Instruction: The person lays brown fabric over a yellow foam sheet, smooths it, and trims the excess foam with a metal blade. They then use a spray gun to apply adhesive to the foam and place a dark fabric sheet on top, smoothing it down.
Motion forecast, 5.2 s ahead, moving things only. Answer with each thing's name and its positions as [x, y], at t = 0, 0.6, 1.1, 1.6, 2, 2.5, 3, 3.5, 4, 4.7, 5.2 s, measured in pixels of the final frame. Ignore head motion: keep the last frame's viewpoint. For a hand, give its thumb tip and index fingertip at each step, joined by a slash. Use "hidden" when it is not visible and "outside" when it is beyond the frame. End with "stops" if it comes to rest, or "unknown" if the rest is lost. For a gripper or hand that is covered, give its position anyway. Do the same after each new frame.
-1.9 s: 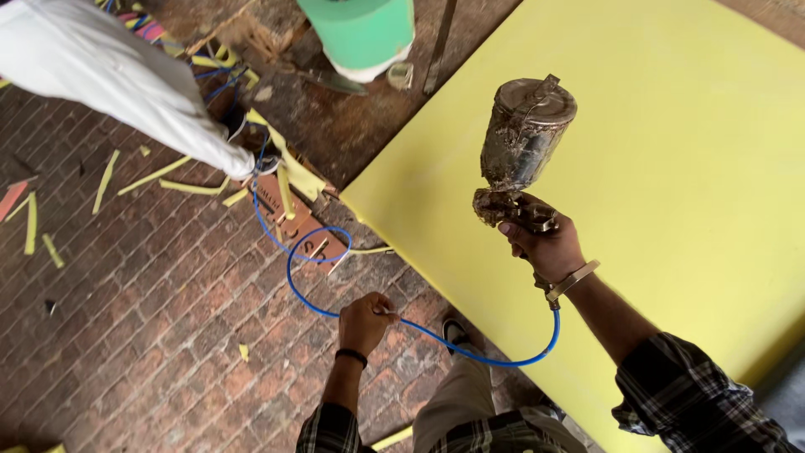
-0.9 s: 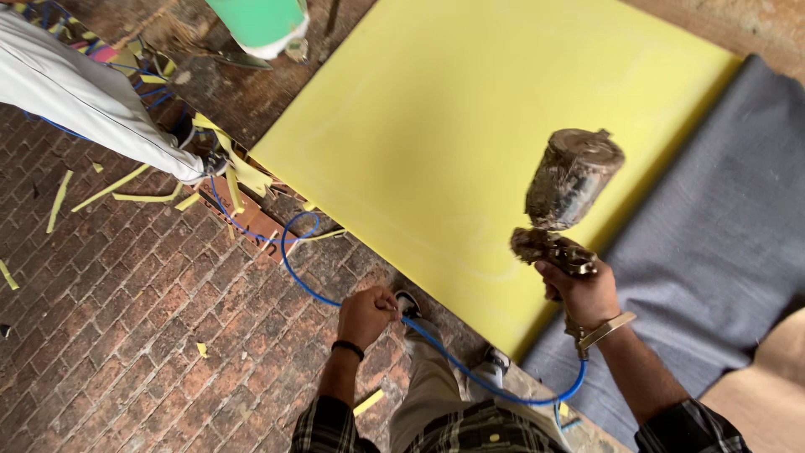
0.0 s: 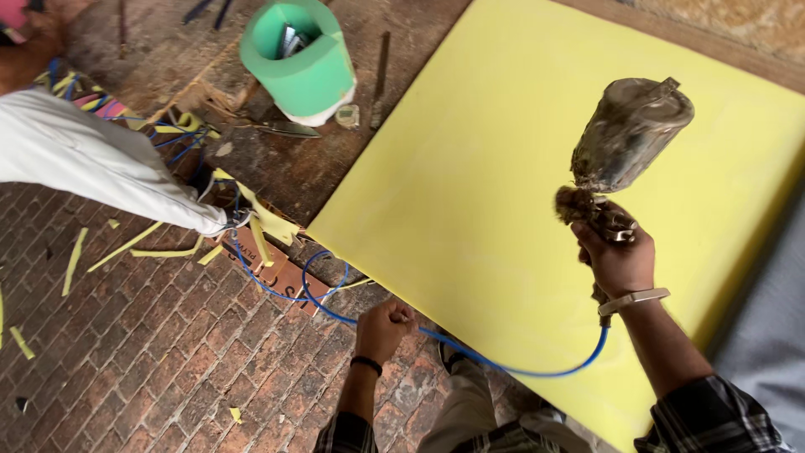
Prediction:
metal spray gun: [604, 174] [721, 311] outside outside [707, 113] [712, 57] outside outside [728, 357] [616, 212] [485, 143]
blue air hose: [428, 332] [517, 387] [533, 399] [519, 376] [474, 337] [442, 295] [485, 319] [540, 369] [567, 426] [455, 386] [366, 310]
left hand: [414, 325]/[408, 320] [503, 371]/[498, 359] [514, 389]/[506, 381] [503, 369]/[494, 361] [458, 335]/[450, 329] [432, 294]/[423, 290] [474, 315]/[465, 309] [529, 361]/[521, 353] [552, 413]/[546, 391] [445, 380]/[437, 363] [356, 305]/[354, 289]
right hand: [577, 228]/[588, 210] [701, 360]/[705, 347] outside [770, 260]/[773, 259] [672, 176]/[678, 165] [657, 119]/[676, 98] [757, 209]/[775, 194] outside [734, 412]/[727, 383] [599, 270]/[600, 253] [474, 191]/[482, 183]

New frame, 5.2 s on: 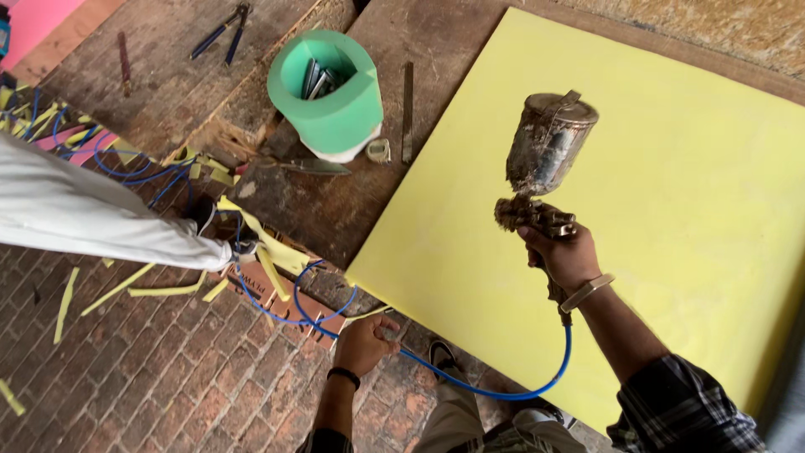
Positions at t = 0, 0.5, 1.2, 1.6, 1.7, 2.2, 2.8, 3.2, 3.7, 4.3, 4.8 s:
metal spray gun: [533, 180] [616, 53] [750, 165] [619, 345] [595, 348] [683, 440] outside [638, 369] [369, 206] [343, 208] [337, 201]
blue air hose: [409, 354] [404, 304] [422, 313] [430, 358] [427, 368] outside outside [385, 404] [260, 345] [278, 335] [323, 318]
left hand: [398, 349]/[394, 331] [394, 308]/[389, 302] [411, 313]/[406, 303] [419, 347]/[422, 328] [419, 358]/[422, 338] [438, 437]/[445, 414] outside/[461, 430] [376, 386]/[382, 363] [298, 278]/[298, 270] [338, 266]/[330, 244] [335, 242]/[336, 237]
right hand: [525, 229]/[529, 219] [576, 101]/[598, 86] [675, 194]/[687, 192] [590, 383]/[601, 370] [574, 389]/[583, 372] outside outside [593, 404]/[607, 385] [351, 237]/[360, 232] [326, 233]/[346, 220] [367, 271]/[383, 263]

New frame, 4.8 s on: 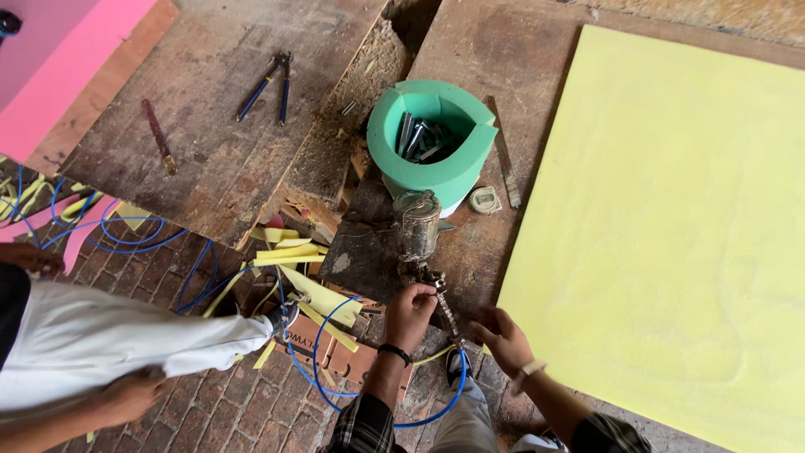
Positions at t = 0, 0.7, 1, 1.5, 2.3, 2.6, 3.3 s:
left hand: [434, 299]/[432, 292] [622, 265]/[619, 234] outside outside outside outside outside
right hand: [473, 325]/[482, 310] [665, 431]/[650, 417] outside outside outside outside outside

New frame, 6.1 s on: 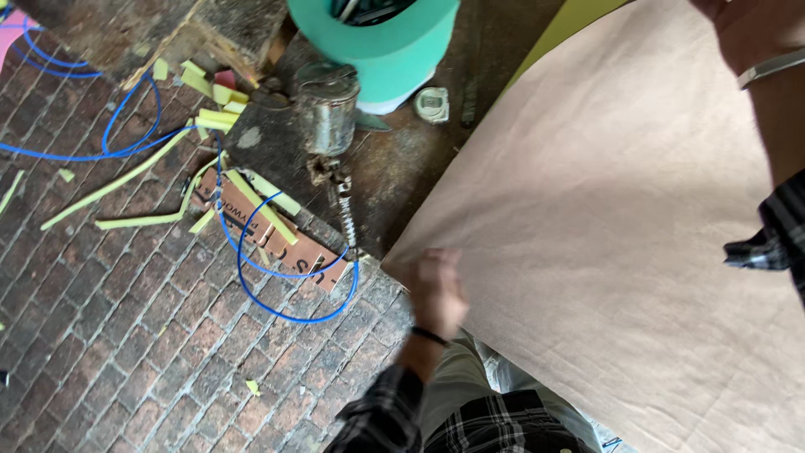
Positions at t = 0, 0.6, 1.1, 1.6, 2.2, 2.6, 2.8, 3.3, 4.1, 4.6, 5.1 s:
brown fabric with dark grey backing: [616, 239] [671, 292] [734, 329] [696, 311] [659, 305] [649, 232] [645, 202] [589, 297] [658, 240] [627, 197] [629, 205]
left hand: [451, 271]/[454, 249] [490, 220]/[481, 175] [605, 247]/[577, 230] [514, 243]/[501, 234] [425, 147]/[408, 134] outside outside [396, 110]/[405, 115] outside outside outside
right hand: outside [587, 189]/[676, 167] [563, 280]/[609, 237] outside outside outside outside outside outside outside outside

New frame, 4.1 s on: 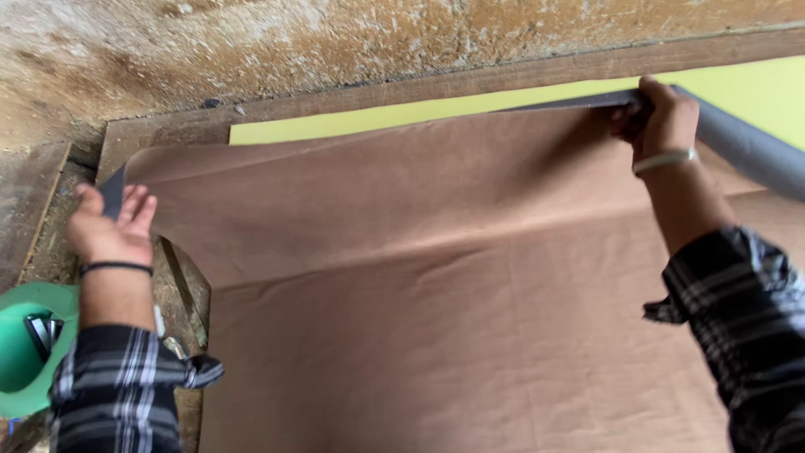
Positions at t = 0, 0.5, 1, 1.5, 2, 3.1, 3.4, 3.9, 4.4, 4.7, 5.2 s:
brown fabric with dark grey backing: [440, 277] [422, 250] [430, 253] [418, 242] [418, 240] [460, 306] stops
left hand: [79, 191]/[90, 182] [171, 122]/[203, 130] [193, 136]/[221, 142] [211, 142]/[232, 146] [264, 155]/[281, 160] [321, 201]/[315, 181] [296, 140]/[287, 117] [285, 143]/[262, 122] [360, 162]/[336, 138] [422, 161]/[406, 132] [425, 164]/[403, 140]
right hand: [650, 69]/[637, 86] [558, 68]/[544, 85] [490, 144]/[483, 123] [349, 167]/[361, 132] [327, 152]/[338, 109] [251, 158]/[238, 134] [290, 200]/[271, 157] [324, 195]/[320, 155] [424, 141]/[437, 103] [458, 176]/[463, 139] [515, 117]/[535, 85]

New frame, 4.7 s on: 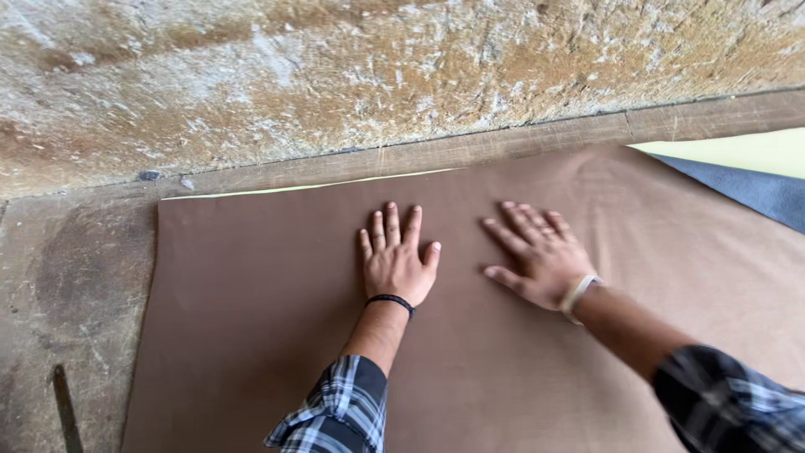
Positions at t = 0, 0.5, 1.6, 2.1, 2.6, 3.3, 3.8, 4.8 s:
left hand: [434, 245]/[412, 206] [439, 250]/[409, 217] outside outside outside outside outside outside
right hand: [486, 267]/[488, 215] [554, 186]/[574, 144] outside outside unknown

